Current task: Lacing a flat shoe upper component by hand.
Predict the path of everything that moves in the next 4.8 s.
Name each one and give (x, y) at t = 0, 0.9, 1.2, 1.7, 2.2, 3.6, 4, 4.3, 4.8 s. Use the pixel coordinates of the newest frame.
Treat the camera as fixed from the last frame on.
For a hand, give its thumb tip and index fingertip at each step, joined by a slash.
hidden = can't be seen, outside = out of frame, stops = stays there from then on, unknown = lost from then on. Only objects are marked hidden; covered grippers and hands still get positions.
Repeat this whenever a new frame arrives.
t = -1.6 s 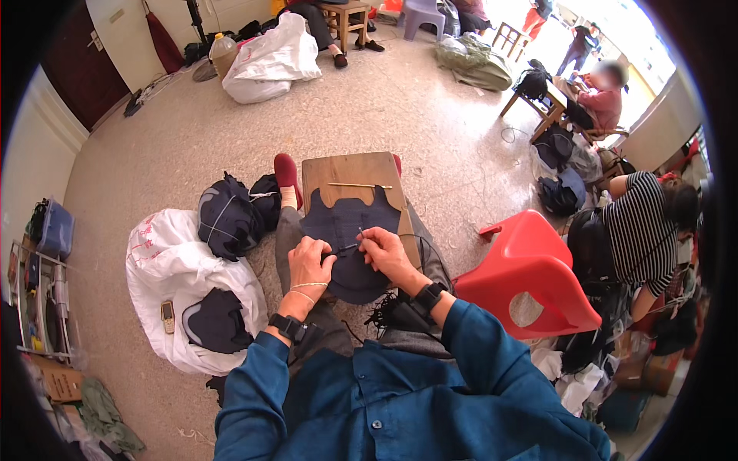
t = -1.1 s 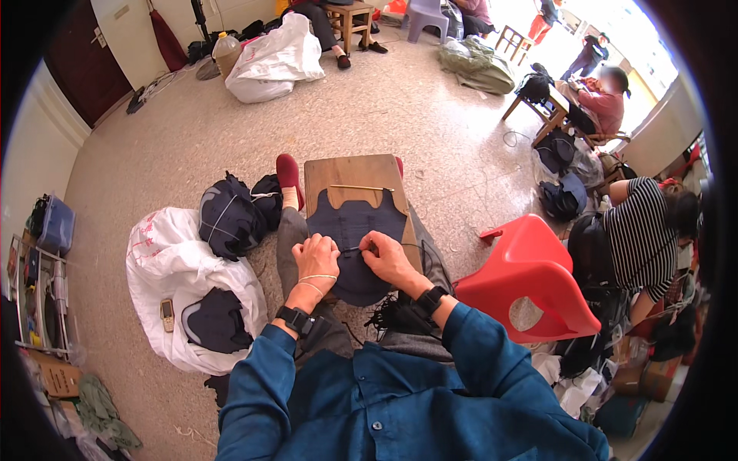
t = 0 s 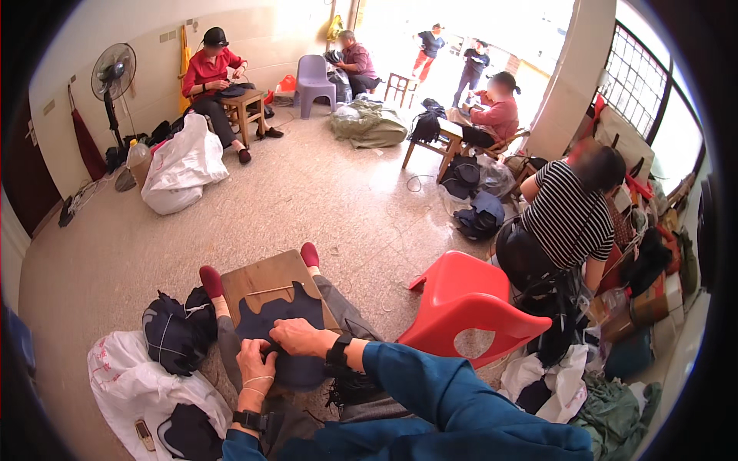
navy fabric shoe upper: (283, 323) (281, 334) (278, 320) (278, 323) (276, 323) (288, 341) (290, 334) (289, 348) (289, 348)
black shoelace: (271, 345) (285, 336) (284, 331) (292, 331) (292, 329) (291, 330) (287, 349) stops
left hand: (276, 355)/(267, 347) (279, 357)/(266, 346) (287, 336)/(285, 329) (291, 334)/(292, 335) (294, 335)/(296, 333) (309, 386)/(307, 374) (261, 359)/(255, 360) (269, 354)/(263, 357) (303, 380)/(301, 364)
right hand: (281, 343)/(279, 339) (301, 317)/(304, 316) (289, 323)/(292, 323) (281, 303)/(287, 305) (287, 296)/(287, 295) (289, 317)/(287, 325) (295, 320)/(293, 327) (294, 329)/(291, 336) (285, 319)/(286, 327)

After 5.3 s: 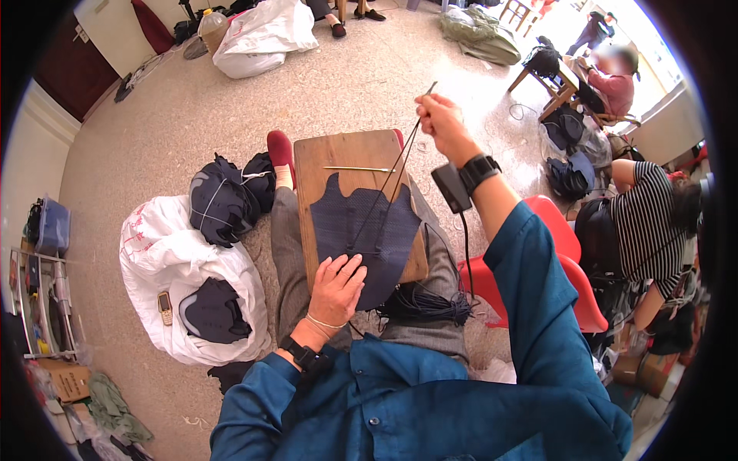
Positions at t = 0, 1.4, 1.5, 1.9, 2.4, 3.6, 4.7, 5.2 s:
navy fabric shoe upper: (363, 240) (359, 238) (357, 239) (359, 241) (361, 249) (386, 236) (364, 249) (364, 249)
black shoelace: (386, 188) (338, 235) (345, 239) (347, 237) (356, 236) (370, 222) (375, 218) (368, 226)
left hand: (360, 286)/(365, 268) (321, 210)/(333, 215) (325, 222)/(337, 226) (328, 237)/(336, 241) (340, 194)/(356, 201) (379, 179)/(391, 184) (359, 182)/(364, 173) (369, 176)/(372, 166)
right hand: (419, 94)/(414, 100) (368, 246)/(371, 239) (368, 241)/(372, 236) (373, 238)/(373, 233) (371, 248)/(371, 230) (353, 247)/(351, 226) (372, 208)/(362, 206) (368, 206)/(355, 197)

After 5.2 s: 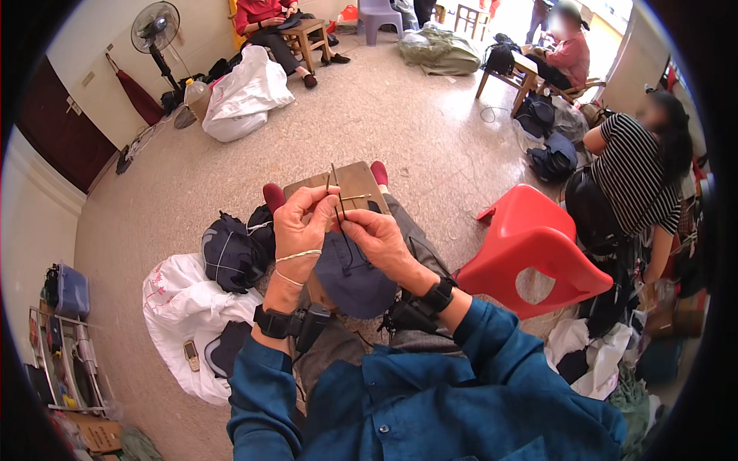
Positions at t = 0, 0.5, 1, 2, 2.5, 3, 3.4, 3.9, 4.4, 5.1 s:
navy fabric shoe upper: (348, 262) (348, 262) (352, 262) (357, 257) (365, 263) (356, 259) (350, 267) stops
black shoelace: (345, 237) (347, 239) (359, 238) (358, 238) (356, 243) (370, 259) (347, 269) (349, 273) (347, 272) (340, 269)
left hand: (335, 197)/(336, 188) (340, 197)/(337, 192) (342, 271)/(336, 263) (357, 265)/(351, 253) (367, 256)/(363, 251) (350, 253)/(352, 253) (297, 250)/(302, 241) (291, 264)/(298, 265) (324, 280)/(323, 276) (323, 271)/(319, 273)
right hand: (344, 222)/(333, 218) (341, 221)/(332, 219) (360, 211)/(349, 209) (354, 217)/(342, 220) (351, 222)/(340, 224) (382, 209)/(377, 215) (398, 236)/(390, 241) (413, 220)/(402, 227) (375, 254)/(371, 252) (352, 262)/(346, 257)

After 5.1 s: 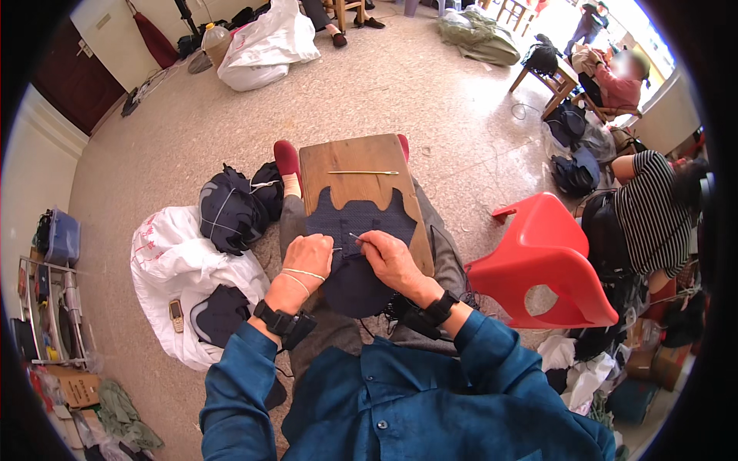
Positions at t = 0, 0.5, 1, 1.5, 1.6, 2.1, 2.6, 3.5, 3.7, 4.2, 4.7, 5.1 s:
black shoelace: (349, 250) (343, 248) (347, 246) (357, 252) (361, 251) (373, 250) (373, 250) (375, 251) (376, 251) (371, 250) (373, 246) (328, 252)
left hand: (330, 249)/(325, 250) (327, 247)/(325, 249) (330, 249)/(326, 248) (339, 249)/(336, 244) (343, 247)/(340, 242) (367, 256)/(364, 246) (369, 257)/(366, 246) (359, 252)/(365, 247) (358, 252)/(368, 246) (361, 251)/(364, 248) (355, 246)/(354, 245) (267, 253)/(267, 251)
right hand: (365, 245)/(359, 239) (360, 243)/(352, 238) (364, 236)/(357, 240) (390, 237)/(383, 236) (397, 244)/(392, 243) (391, 249)/(394, 250) (387, 250)/(386, 249) (383, 251)/(386, 247) (386, 251)/(386, 247) (381, 248)/(380, 246) (386, 244)/(382, 239) (388, 247)/(383, 241)

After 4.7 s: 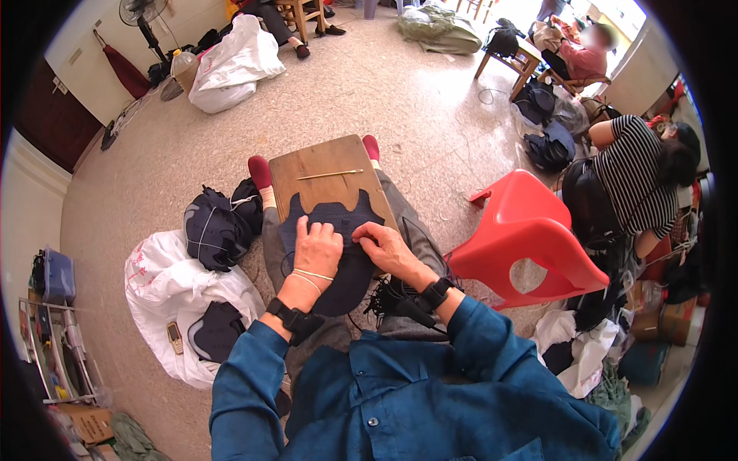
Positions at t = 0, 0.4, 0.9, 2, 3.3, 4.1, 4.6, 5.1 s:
navy fabric shoe upper: (344, 250) (329, 250) (330, 249) (332, 249) (324, 255) (333, 244) (333, 249) (321, 240)
black shoelace: (348, 243) (308, 254) (322, 252) (332, 245) (316, 253) (359, 233) (357, 238) (344, 227)
left hand: (332, 245)/(331, 244) (250, 261)/(249, 260) (298, 263)/(298, 261) (320, 250)/(316, 249) (312, 258)/(307, 253) (314, 258)/(304, 253) (316, 257)/(305, 250) (359, 258)/(358, 249)
right hand: (361, 240)/(356, 235) (363, 242)/(358, 237) (361, 241)/(355, 231) (347, 234)/(344, 228) (325, 251)/(327, 246) (404, 213)/(408, 216) (395, 213)/(397, 216) (354, 218)/(356, 218)

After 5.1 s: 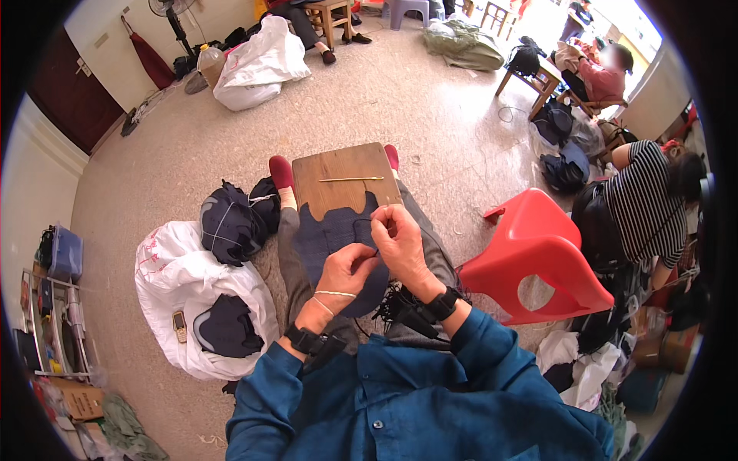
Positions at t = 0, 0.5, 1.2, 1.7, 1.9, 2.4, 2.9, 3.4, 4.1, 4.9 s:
navy fabric shoe upper: (340, 242) (349, 250) (355, 252) stops
black shoelace: (363, 230) (352, 248) (367, 239) (369, 241) (370, 243) (363, 244) (357, 248) (361, 245) (355, 240) (357, 239)
left hand: (376, 262)/(375, 254) (313, 247)/(315, 244) (361, 234)/(367, 237) (365, 239)/(366, 238) (364, 240)/(364, 238) (367, 244)/(366, 240) (343, 243)/(340, 246) (355, 248)/(351, 244) (356, 251)/(353, 239) (342, 240)/(339, 237)
right hand: (374, 223)/(376, 223) (402, 216)/(398, 217) (380, 237)/(383, 236) (378, 244)/(376, 237) (381, 244)/(379, 238) (376, 245)/(373, 244) (376, 241)/(376, 238) (375, 241)/(377, 242) (367, 235)/(364, 230) (377, 230)/(369, 227)

